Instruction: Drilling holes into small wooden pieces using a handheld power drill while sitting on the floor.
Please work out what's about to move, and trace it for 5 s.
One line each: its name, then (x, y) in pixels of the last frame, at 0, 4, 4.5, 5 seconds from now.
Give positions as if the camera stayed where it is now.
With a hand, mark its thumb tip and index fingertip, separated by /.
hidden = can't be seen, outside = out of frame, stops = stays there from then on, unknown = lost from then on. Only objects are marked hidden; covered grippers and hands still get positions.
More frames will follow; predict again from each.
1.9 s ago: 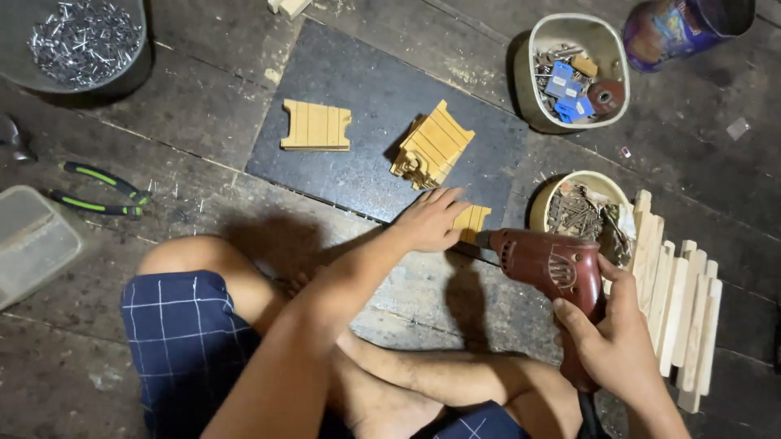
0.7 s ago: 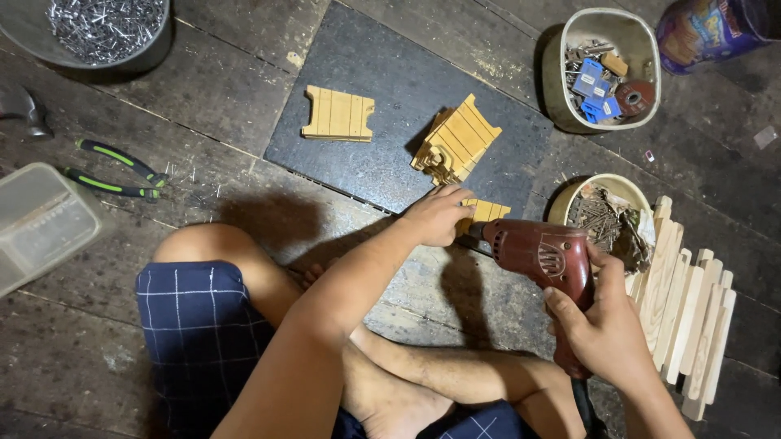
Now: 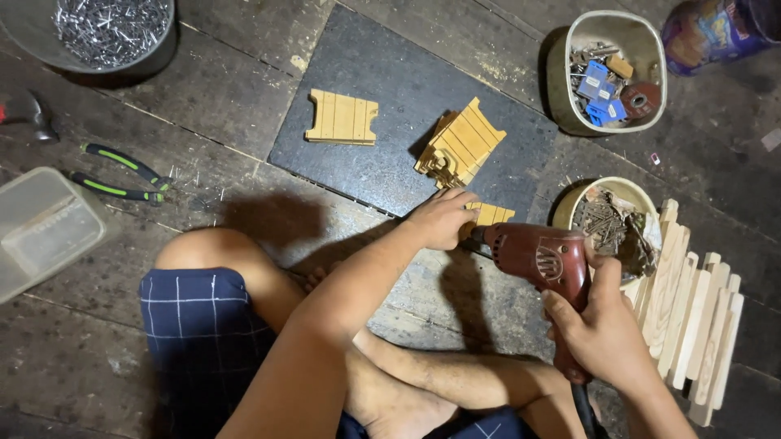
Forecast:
red power drill: (543, 259) hidden hidden (599, 353)
notched yellow wooden piece: (483, 216) (349, 114) stops
notched yellow wooden piece: (469, 137) (469, 137) (471, 146) (498, 236)

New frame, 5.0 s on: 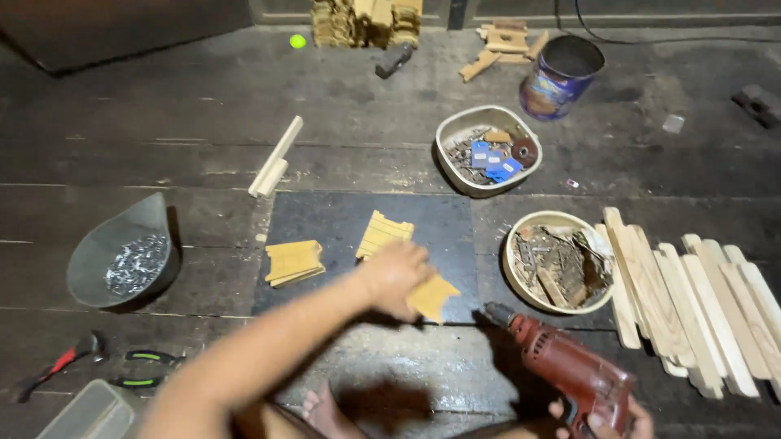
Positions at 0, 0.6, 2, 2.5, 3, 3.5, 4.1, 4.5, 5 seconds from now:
red power drill: (574, 368) (513, 296) (488, 292) (484, 297) (483, 297) (475, 294) (466, 294) (462, 292) (450, 290)
left hand: (413, 312)/(435, 267) (443, 285)/(445, 273) (440, 279)/(444, 275) (442, 280)/(445, 274) (440, 282)/(444, 276) (426, 307)/(431, 279) stops
right hand: (596, 425)/(617, 393) (534, 335)/(546, 281) (505, 323)/(519, 274) (505, 334)/(514, 292) (503, 329)/(513, 288) (490, 327)/(510, 279) (480, 324)/(495, 275) (477, 322)/(490, 275) (461, 319)/(473, 277)

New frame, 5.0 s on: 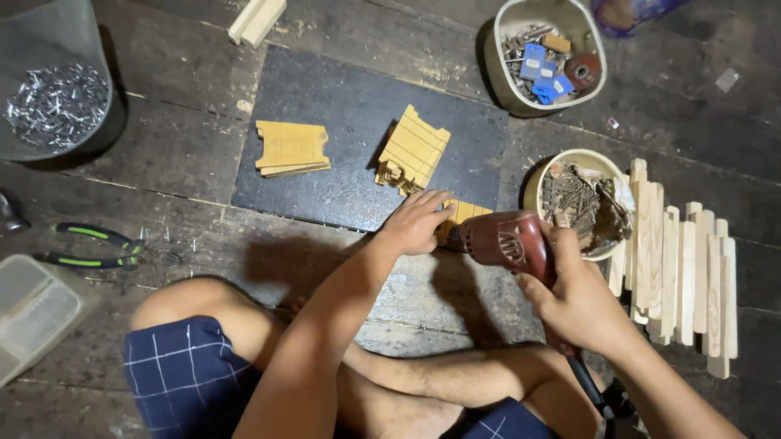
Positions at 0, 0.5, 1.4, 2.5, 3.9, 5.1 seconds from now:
red power drill: (509, 243) (582, 270) (574, 276) (537, 257) stops
notched yellow wooden piece: (459, 217) (455, 215) (440, 229) (451, 223) stops
left hand: (432, 237)/(453, 209) (450, 222)/(471, 193) (455, 214)/(444, 203) (463, 206)/(456, 198) stops
right hand: (522, 281)/(539, 232) (596, 320)/(631, 273) (593, 324)/(620, 276) (558, 297)/(582, 247) stops

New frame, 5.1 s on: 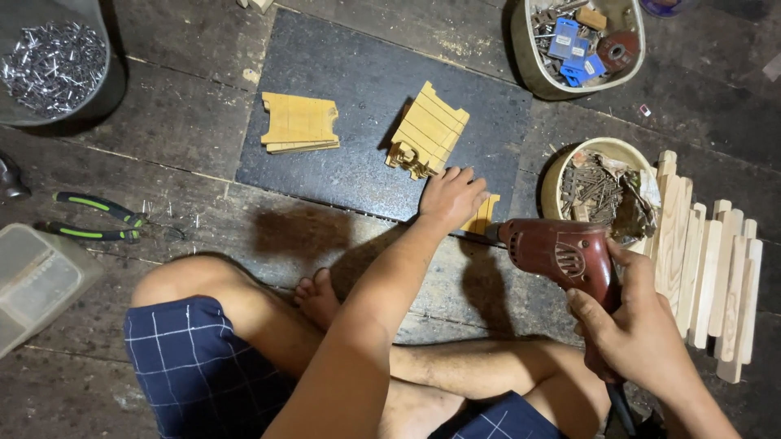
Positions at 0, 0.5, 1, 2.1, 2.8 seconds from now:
red power drill: (561, 254) (559, 252) (565, 253) (537, 246) (526, 247)
left hand: (485, 192)/(477, 184) (484, 192)/(478, 183) (484, 191)/(476, 183) (440, 224)/(466, 205) (436, 224)/(464, 209)
right hand: (579, 298)/(612, 245) (575, 295)/(606, 247) (586, 299)/(622, 248) (556, 288)/(586, 238) (545, 292)/(572, 246)

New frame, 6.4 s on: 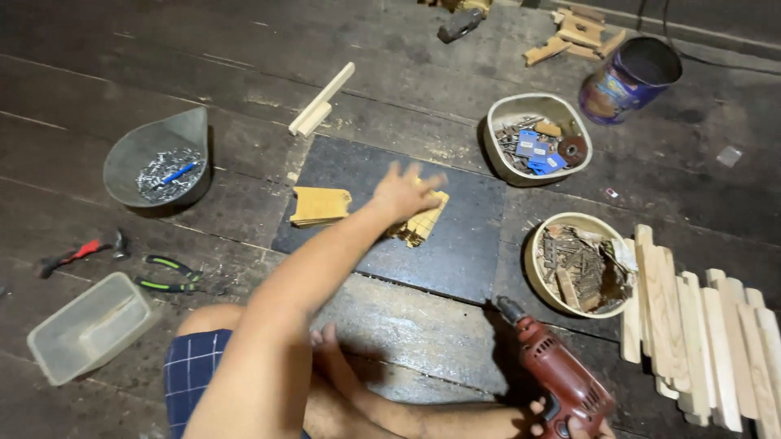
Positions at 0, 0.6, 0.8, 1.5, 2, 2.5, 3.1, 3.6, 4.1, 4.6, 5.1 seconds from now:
red power drill: (559, 370) (583, 360) (577, 331) (532, 278) (523, 276) (518, 274) (510, 277) (505, 275) (503, 272) (488, 270) (485, 271)
notched yellow wooden piece: (421, 213) (453, 275) (455, 267) (469, 271) stops
left hand: (416, 211)/(436, 202) (444, 299)/(467, 253) (452, 282)/(464, 243) (462, 259)/(469, 250) (462, 260)/(469, 251) (461, 259)/(468, 251) (461, 260)/(469, 250) (461, 260)/(469, 251) (437, 281)/(453, 250) stops
right hand: (574, 421)/(563, 379) (592, 405)/(601, 370) (586, 384)/(629, 346) (547, 314)/(568, 266) (537, 312)/(559, 266) (533, 308)/(554, 264) (529, 312)/(543, 267) (523, 312)/(538, 273) (520, 305)/(539, 261) (505, 302)/(520, 260) (502, 302)/(517, 261)

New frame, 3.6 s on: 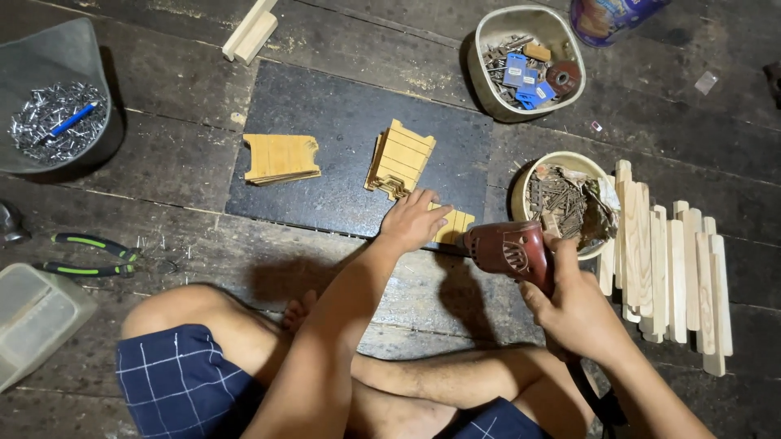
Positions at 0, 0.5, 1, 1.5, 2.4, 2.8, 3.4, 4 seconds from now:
red power drill: (509, 250) (510, 248) (493, 247) (489, 247) (504, 256) (562, 263) (547, 259) (523, 249)
left hand: (442, 220)/(449, 208) (416, 244)/(433, 208) (414, 243)/(434, 213) (414, 241)/(434, 213) (412, 246)/(434, 218) (432, 231)/(467, 217) (456, 213)/(450, 202) (459, 214)/(460, 206)
right hand: (530, 291)/(545, 246) (531, 288)/(550, 235) (515, 284)/(528, 234) (511, 284)/(525, 236) (529, 298)/(544, 243) (583, 313)/(612, 257) (562, 300)/(588, 248) (541, 286)/(560, 236)

